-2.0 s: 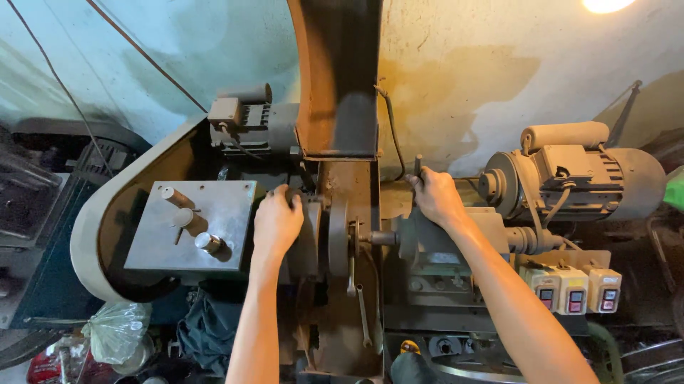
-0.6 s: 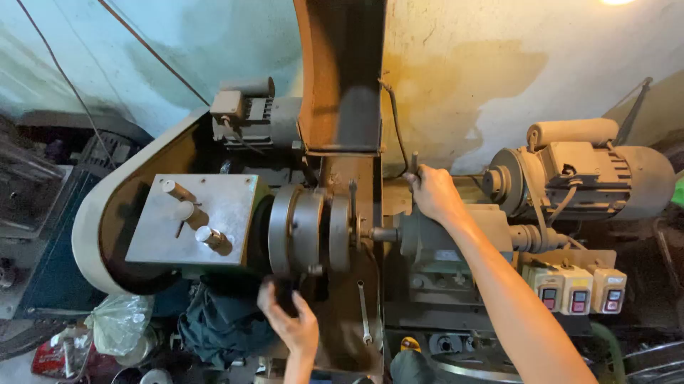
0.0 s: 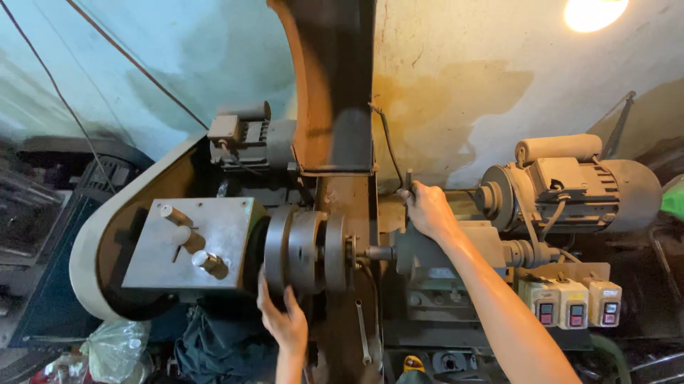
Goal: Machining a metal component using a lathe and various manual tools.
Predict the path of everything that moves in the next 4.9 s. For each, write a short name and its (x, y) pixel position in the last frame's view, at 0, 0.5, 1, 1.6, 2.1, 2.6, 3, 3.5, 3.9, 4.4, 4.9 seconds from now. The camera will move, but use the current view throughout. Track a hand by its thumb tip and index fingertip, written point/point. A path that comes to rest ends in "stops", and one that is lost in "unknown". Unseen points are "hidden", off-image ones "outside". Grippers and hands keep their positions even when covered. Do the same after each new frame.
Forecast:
dark metal rod tool: (408, 195) (410, 195) (361, 184) (372, 167) (394, 188) (397, 192) (396, 193) (370, 182) (350, 182) (408, 185) (404, 189)
left hand: (290, 289)/(263, 275) (288, 230)/(279, 220) (290, 207)/(278, 217) (289, 204)/(274, 212) (292, 308)/(274, 293) (289, 218)/(270, 209) (295, 306)/(272, 296) (293, 205)/(280, 213) (296, 203)/(282, 214) (285, 246)/(265, 236) (286, 228)/(271, 216)
right hand: (408, 193)/(410, 197) (405, 193)/(410, 203) (358, 171)/(360, 187) (360, 158)/(365, 175) (390, 191)/(396, 196) (395, 190)/(399, 194) (395, 192)/(395, 194) (369, 165)/(368, 180) (347, 177)/(348, 196) (403, 182)/(406, 190) (404, 189)/(405, 192)

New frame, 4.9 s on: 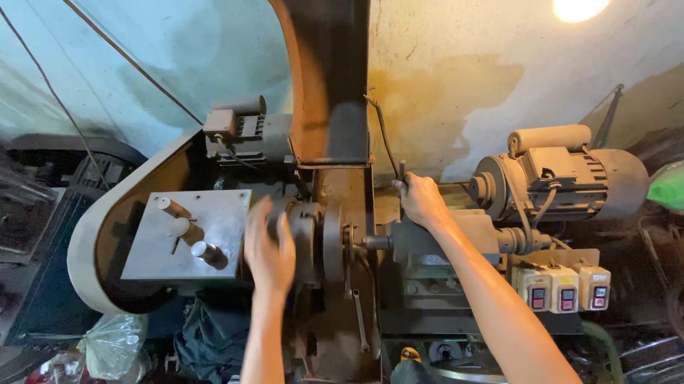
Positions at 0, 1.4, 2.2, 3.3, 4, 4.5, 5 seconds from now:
dark metal rod tool: (402, 185) (346, 173) (403, 190) (353, 311) stops
silver combination wrench: (359, 321) (359, 321) (359, 321) (359, 321) (363, 260) (361, 254) (365, 254)
left hand: (285, 225)/(270, 213) (296, 200)/(280, 213) (289, 308)/(268, 295) (294, 184)/(278, 196) (295, 191)/(276, 199) (291, 193)/(277, 197) (284, 228)/(268, 218)
right hand: (402, 184)/(403, 187) (344, 173)/(347, 191) (402, 181)/(402, 184) (357, 278)/(360, 277) (358, 250)/(359, 242) (357, 252)/(358, 247) (365, 248)/(367, 242)

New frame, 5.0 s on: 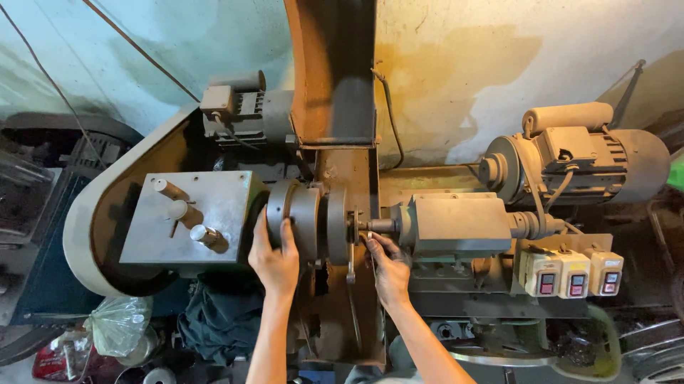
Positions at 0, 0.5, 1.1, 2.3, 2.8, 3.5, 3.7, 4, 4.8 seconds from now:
dark metal rod tool: (354, 314) (354, 314) (354, 314) (354, 314) (354, 314) (374, 308) (381, 296) (385, 305) (410, 223)
silver combination wrench: (369, 245) (361, 248) (362, 254) (365, 265) (360, 283) stops
left hand: (284, 220)/(267, 209) (292, 193)/(270, 187) (286, 206)/(268, 198) (287, 213)/(268, 201) (287, 182)/(272, 186) (294, 177)/(279, 170) (286, 191)/(267, 199) (293, 281)/(270, 266) (290, 183)/(282, 183)
right hand: (369, 239)/(371, 233) (356, 243)/(357, 238) (363, 246)/(362, 246) (365, 249)/(365, 247) (347, 321)/(355, 317) (363, 312)/(365, 309) (372, 307)/(368, 298) (378, 310)/(374, 311) (409, 228)/(401, 232)

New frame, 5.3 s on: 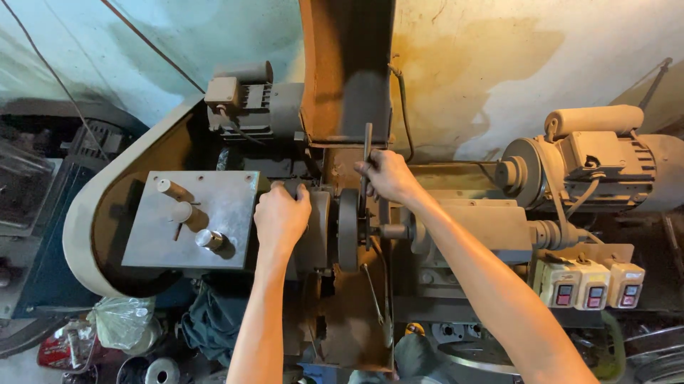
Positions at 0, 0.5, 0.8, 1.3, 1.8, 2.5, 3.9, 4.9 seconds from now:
dark metal rod tool: (366, 166) (367, 170) (416, 154) (400, 183) (397, 184) (415, 158) (417, 176) (422, 185)
left hand: (298, 190)/(283, 196) (299, 189)/(281, 192) (296, 199)/(280, 196) (293, 261)/(269, 252) (295, 259)/(269, 245) (297, 189)/(289, 196) (303, 303)/(279, 289) (303, 205)/(286, 195)
right hand: (361, 163)/(365, 176) (362, 165)/(365, 177) (407, 152)/(409, 156) (398, 194)/(398, 188) (399, 192)/(402, 190) (404, 156)/(403, 164) (411, 181)/(417, 181) (412, 177)/(416, 185)

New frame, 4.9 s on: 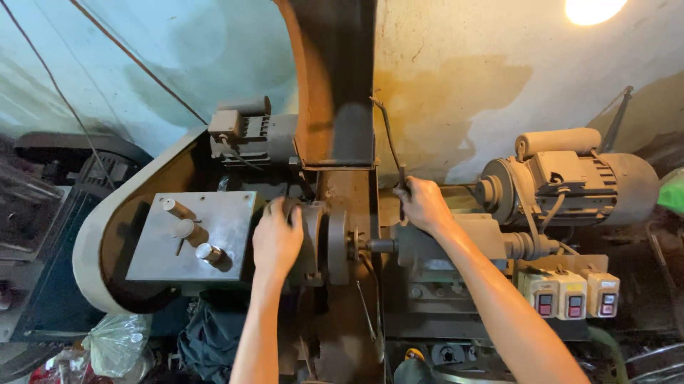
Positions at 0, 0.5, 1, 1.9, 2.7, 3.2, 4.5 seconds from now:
dark metal rod tool: (403, 191) (356, 177) (417, 178) (412, 180) (362, 171) (410, 185) (405, 188)
left hand: (298, 213)/(283, 205) (295, 196)/(289, 209) (290, 226)/(273, 217) (295, 206)/(282, 204) (300, 202)/(288, 213) (286, 228)/(271, 219) (291, 291)/(271, 280)
right hand: (398, 187)/(403, 195) (353, 178)/(357, 191) (408, 180)/(412, 183) (410, 186)/(415, 189) (356, 165)/(359, 178) (401, 181)/(408, 188) (401, 189)/(405, 189)

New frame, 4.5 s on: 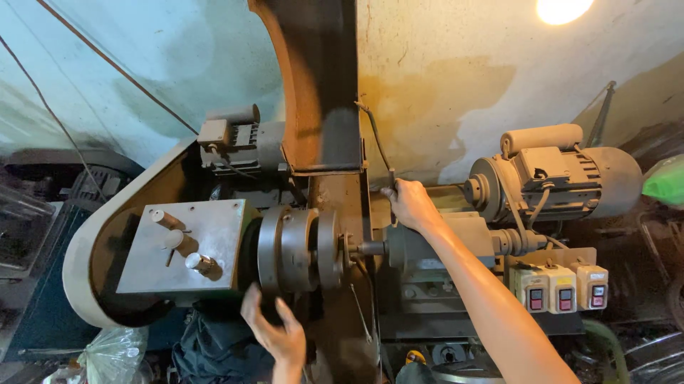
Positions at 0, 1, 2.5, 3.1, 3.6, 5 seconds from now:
dark metal rod tool: (392, 192) (341, 180) (390, 184) (390, 183) (389, 181) (403, 180)
left hand: (281, 299)/(261, 288) (285, 204)/(270, 214) (294, 306)/(272, 296) (277, 236)/(261, 228) (289, 209)/(274, 205) (288, 290)/(264, 278)
right hand: (388, 193)/(392, 193) (337, 175)/(339, 191) (387, 188)/(392, 188) (386, 183)/(394, 192) (383, 179)/(392, 185) (402, 186)/(406, 184)

